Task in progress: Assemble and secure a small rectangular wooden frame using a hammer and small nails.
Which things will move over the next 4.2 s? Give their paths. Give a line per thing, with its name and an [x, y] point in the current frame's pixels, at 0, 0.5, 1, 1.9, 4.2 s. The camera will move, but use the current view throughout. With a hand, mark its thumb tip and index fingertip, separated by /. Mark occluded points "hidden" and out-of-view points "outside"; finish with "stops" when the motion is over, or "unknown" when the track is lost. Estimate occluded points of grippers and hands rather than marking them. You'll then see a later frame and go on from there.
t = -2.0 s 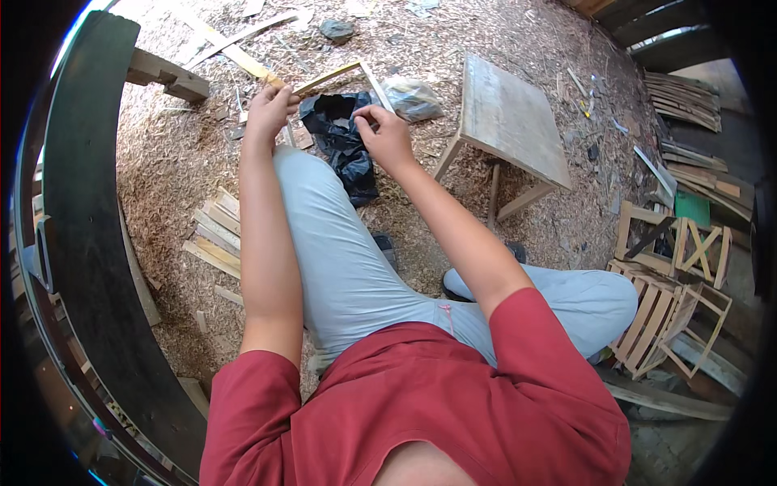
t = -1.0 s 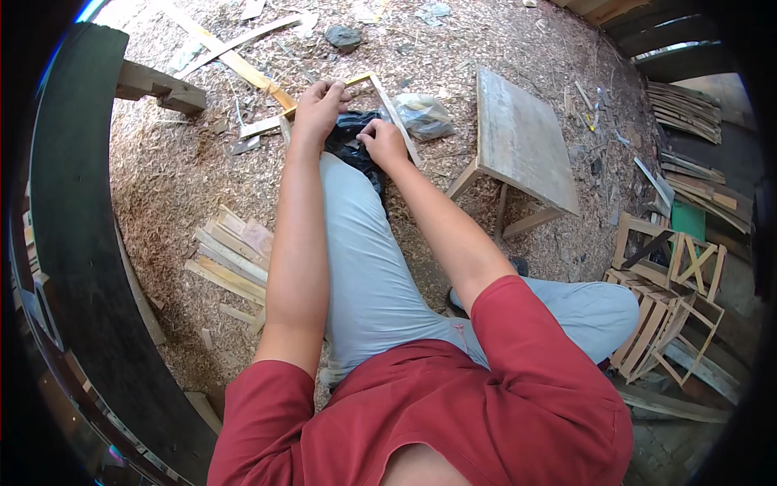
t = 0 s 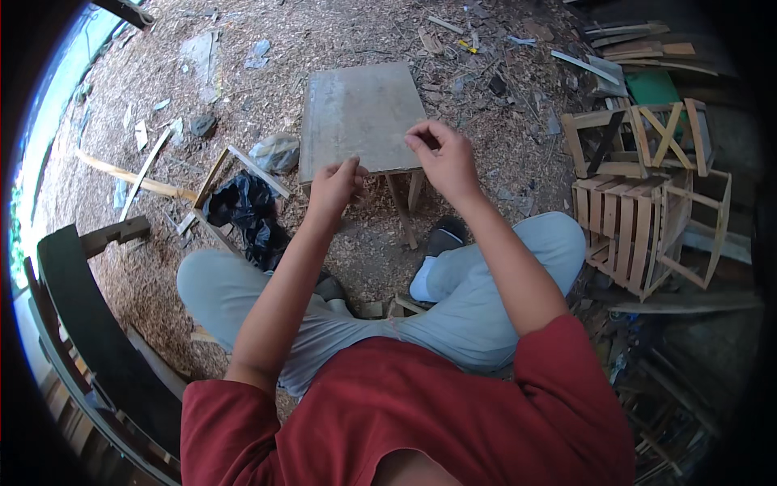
small wooden stool: [362, 122] [364, 128] [405, 101] [382, 138] [407, 229]
left hand: [359, 158]/[363, 171] [351, 155]/[350, 156] [387, 178]/[380, 161] [381, 195]/[379, 184] [380, 191]/[350, 181]
right hand: [411, 137]/[415, 136] [410, 166]/[412, 160] [476, 237]/[479, 229] [413, 189]/[414, 184] [392, 193]/[390, 187]

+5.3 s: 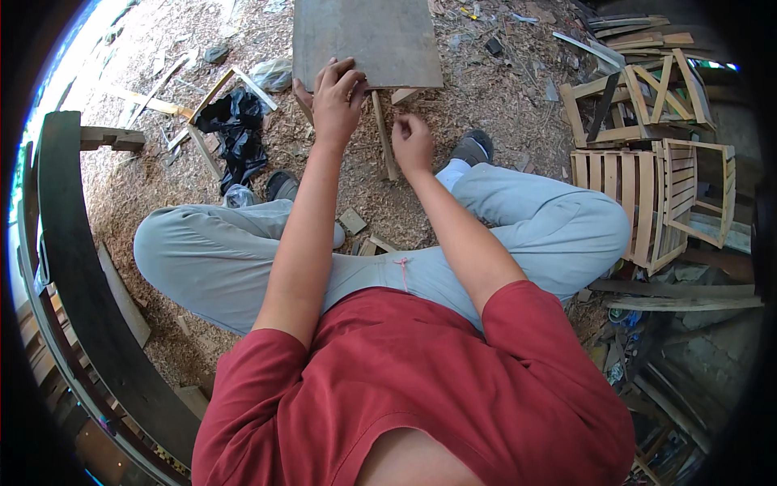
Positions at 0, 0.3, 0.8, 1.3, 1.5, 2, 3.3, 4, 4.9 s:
wooden-handled hammer: [384, 135] [387, 128] [385, 127] [406, 143] [434, 154] [396, 112] [403, 122] stops
right hand: [395, 125]/[398, 123] [380, 168]/[396, 152] [374, 150]/[384, 140] [423, 153]/[422, 158] [463, 167]/[458, 171] [424, 136]/[419, 135] [426, 149]/[424, 118] stops

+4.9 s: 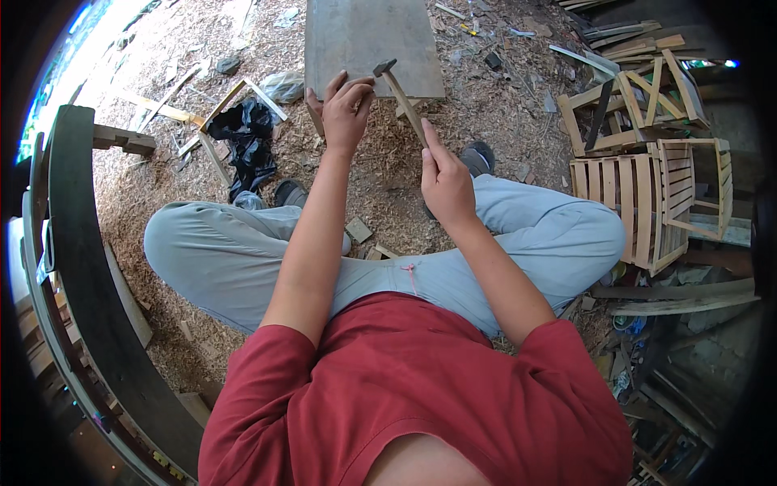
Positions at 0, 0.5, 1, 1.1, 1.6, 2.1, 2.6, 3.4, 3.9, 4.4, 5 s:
wooden-handled hammer: [406, 104] [401, 115] [400, 120] [400, 117] [400, 119] [405, 107] [407, 110] [407, 114] [401, 116] stops
left hand: [373, 93]/[372, 90] [373, 94]/[371, 91] [373, 94]/[372, 91] [372, 95]/[371, 92] [373, 94]/[372, 91] [363, 96]/[361, 91] [367, 95]/[346, 91] [360, 90]/[370, 97] stops

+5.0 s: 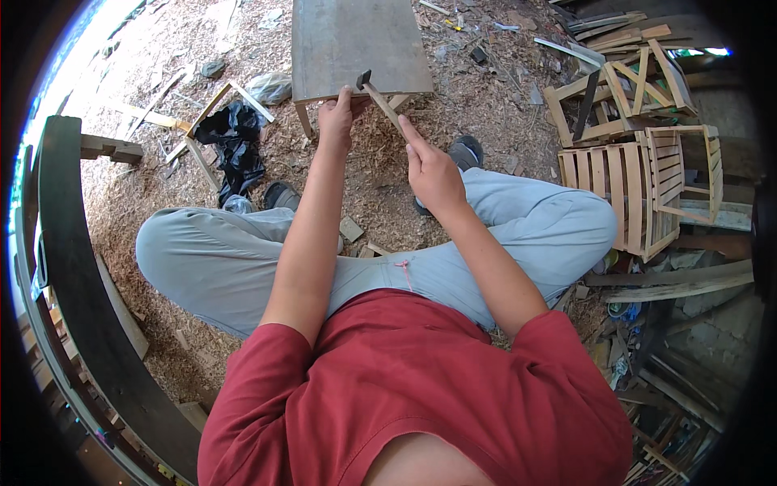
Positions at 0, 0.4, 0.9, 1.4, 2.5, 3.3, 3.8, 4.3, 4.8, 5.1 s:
small wooden stool: [359, 47] [360, 46] [362, 47] [341, 54] [344, 63] [340, 65] [338, 62] [347, 48] stops
left hand: [347, 86]/[360, 94] [347, 85]/[359, 92] [349, 86]/[362, 94] [339, 93]/[345, 93] [351, 106]/[359, 104] [354, 107]/[359, 102] [347, 105]/[341, 99] [340, 92]/[330, 85] [337, 89]/[328, 80] [335, 91]/[325, 82]
right hand: [412, 149]/[404, 118] [415, 148]/[407, 114] [411, 153]/[405, 119] [412, 147]/[407, 112] [418, 161]/[411, 130] [420, 162]/[416, 131] [422, 162]/[418, 132] [416, 160]/[410, 129] [417, 159]/[410, 121] [415, 159]/[408, 120]

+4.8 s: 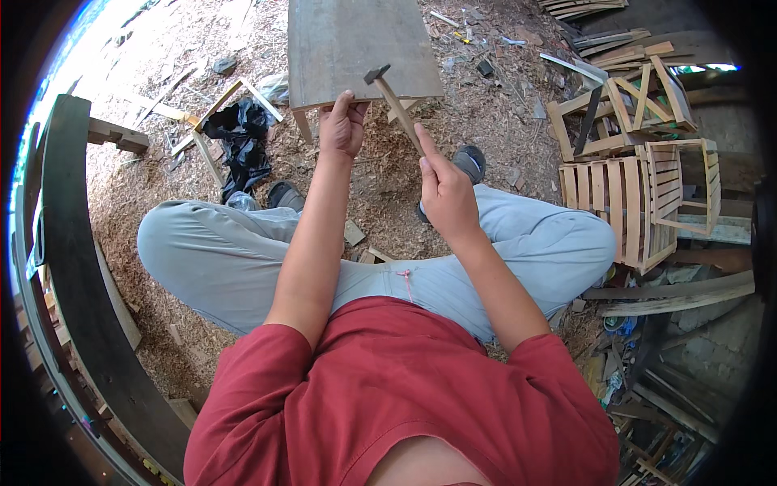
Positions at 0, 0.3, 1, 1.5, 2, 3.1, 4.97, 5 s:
wooden-handled hammer: [398, 109] [396, 107] [400, 99] [390, 122] [408, 98] [395, 119] [404, 110] [404, 110]

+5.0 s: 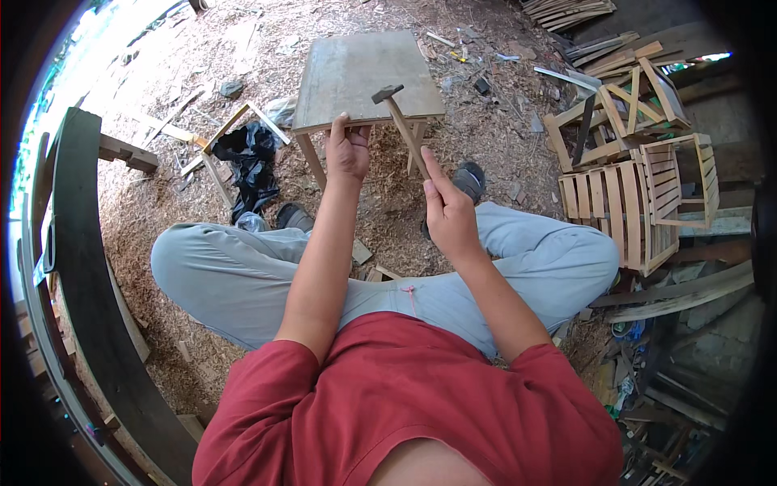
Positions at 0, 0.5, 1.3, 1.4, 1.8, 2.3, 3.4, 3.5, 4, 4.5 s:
small wooden stool: [365, 85] [367, 107] [356, 116] [355, 116] [359, 116] [363, 110] [357, 78] stops
wooden-handled hammer: [406, 131] [407, 131] [409, 139] [404, 142] [391, 152] [394, 153] [444, 112] [410, 138] [452, 117] [409, 143]
left hand: [345, 115]/[340, 107] [348, 120]/[348, 117] [347, 135]/[351, 146] [343, 133]/[345, 147] [348, 132]/[346, 146] [358, 132]/[355, 146] [365, 123]/[367, 140] stops
right hand: [428, 185]/[426, 150] [428, 178]/[428, 147] [429, 180]/[427, 151] [426, 183]/[424, 153] [411, 188]/[407, 161] [416, 189]/[411, 162] [447, 178]/[450, 139] [441, 183]/[440, 144] [459, 182]/[469, 142] [435, 196]/[428, 159]

